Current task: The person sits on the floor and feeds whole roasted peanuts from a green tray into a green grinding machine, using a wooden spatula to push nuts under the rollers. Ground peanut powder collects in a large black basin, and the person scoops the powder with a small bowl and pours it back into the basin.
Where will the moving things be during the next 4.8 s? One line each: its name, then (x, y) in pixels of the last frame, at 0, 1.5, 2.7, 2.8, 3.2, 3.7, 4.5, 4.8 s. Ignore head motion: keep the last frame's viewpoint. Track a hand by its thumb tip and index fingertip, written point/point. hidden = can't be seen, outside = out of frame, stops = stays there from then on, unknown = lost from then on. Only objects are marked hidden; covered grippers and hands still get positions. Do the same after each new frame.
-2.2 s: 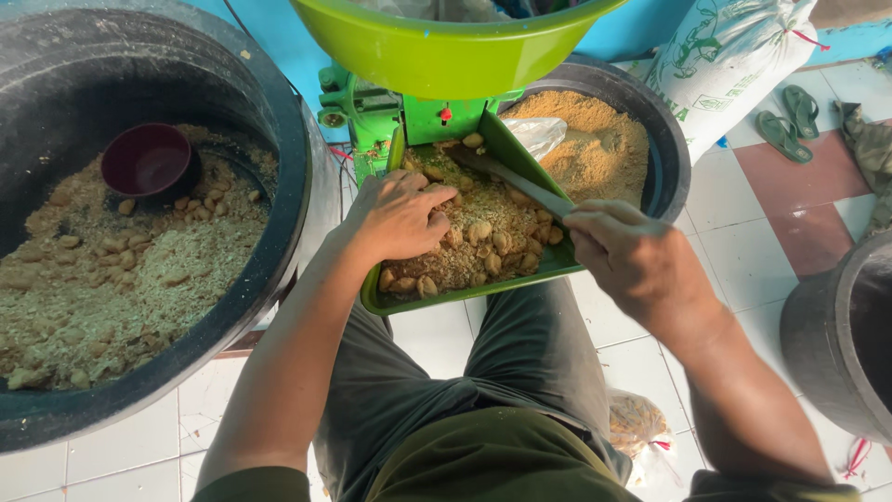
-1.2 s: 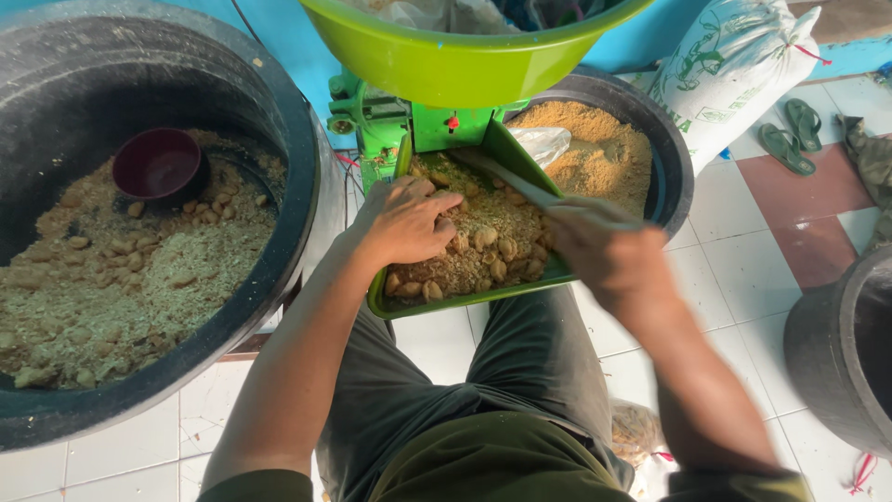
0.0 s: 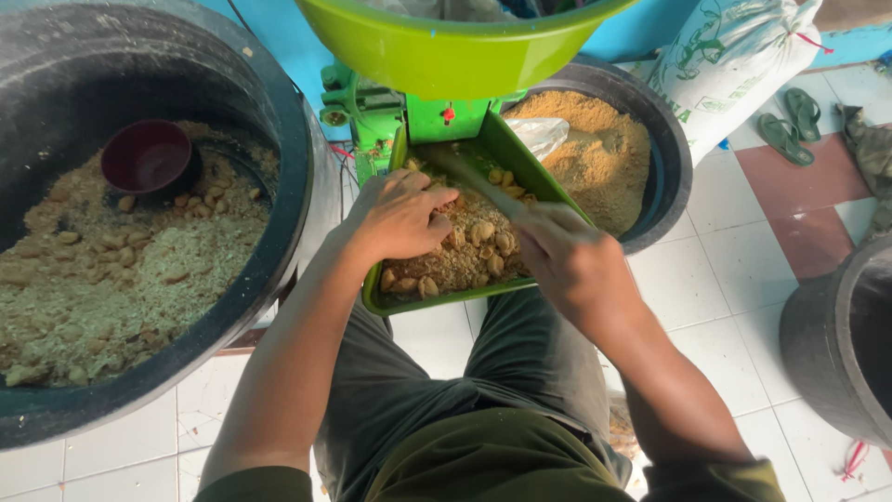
long wooden spatula: (493, 192) (506, 177) (552, 202) (556, 203) (511, 183) (570, 217) (513, 191) (556, 192)
right hand: (524, 231)/(523, 217) (527, 218)/(527, 201) (602, 237)/(639, 240) (615, 245)/(654, 254) (535, 231)/(548, 218) (647, 265)/(654, 247) (537, 230)/(538, 214) (618, 237)/(628, 225)

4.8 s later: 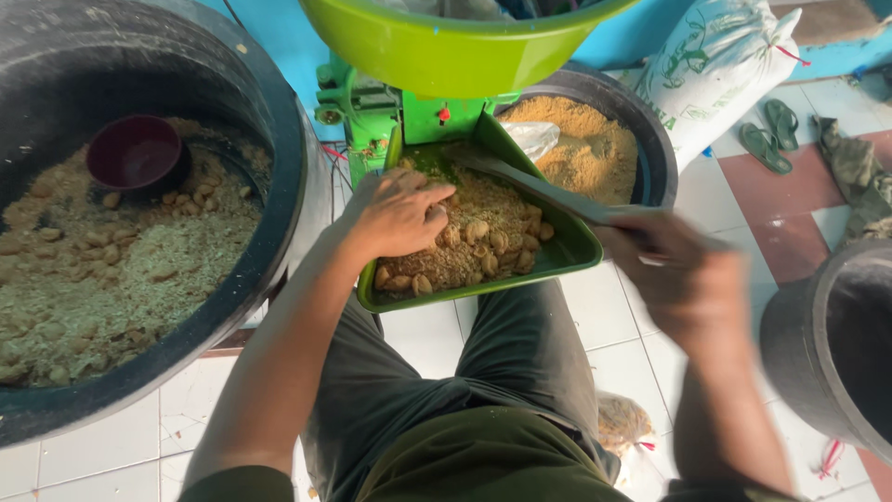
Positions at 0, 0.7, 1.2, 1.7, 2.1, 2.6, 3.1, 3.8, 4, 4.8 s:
long wooden spatula: (549, 192) (607, 221) (516, 191) (626, 233) (564, 212) (552, 208) (535, 189) (533, 208) (503, 188) (520, 207)
left hand: (441, 214)/(451, 186) (432, 205)/(434, 203) (430, 199)/(429, 193) (431, 201)/(433, 186) (434, 199)/(432, 191) (437, 204)/(435, 190) (436, 204)/(435, 189) (435, 208)/(433, 191) (436, 206)/(436, 186) (437, 204)/(434, 194)
right hand: (609, 238)/(618, 226) (699, 258)/(743, 247) (547, 239)/(561, 229) (747, 279)/(762, 271) (629, 257)/(644, 245) (601, 245)/(618, 243) (587, 228)/(607, 227) (562, 238)/(581, 238) (532, 236)/(547, 228) (564, 240)/(577, 236)

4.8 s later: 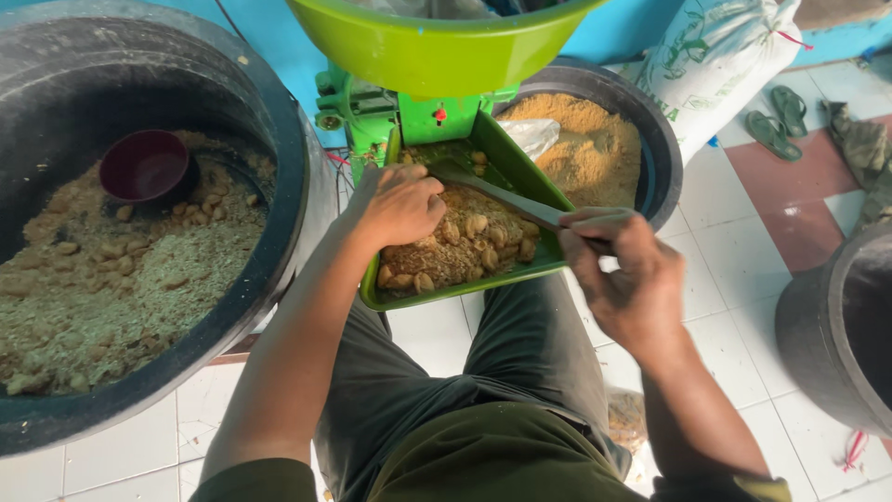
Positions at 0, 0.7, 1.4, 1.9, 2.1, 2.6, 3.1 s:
long wooden spatula: (519, 202) (557, 206) (512, 180) (657, 247) (593, 216) (555, 204) (535, 202)
right hand: (564, 234)/(576, 229) (628, 251)/(638, 243) (551, 224)/(558, 216) (745, 273)/(769, 262) (677, 243)/(698, 236) (604, 234)/(621, 227) (581, 235)/(598, 233)

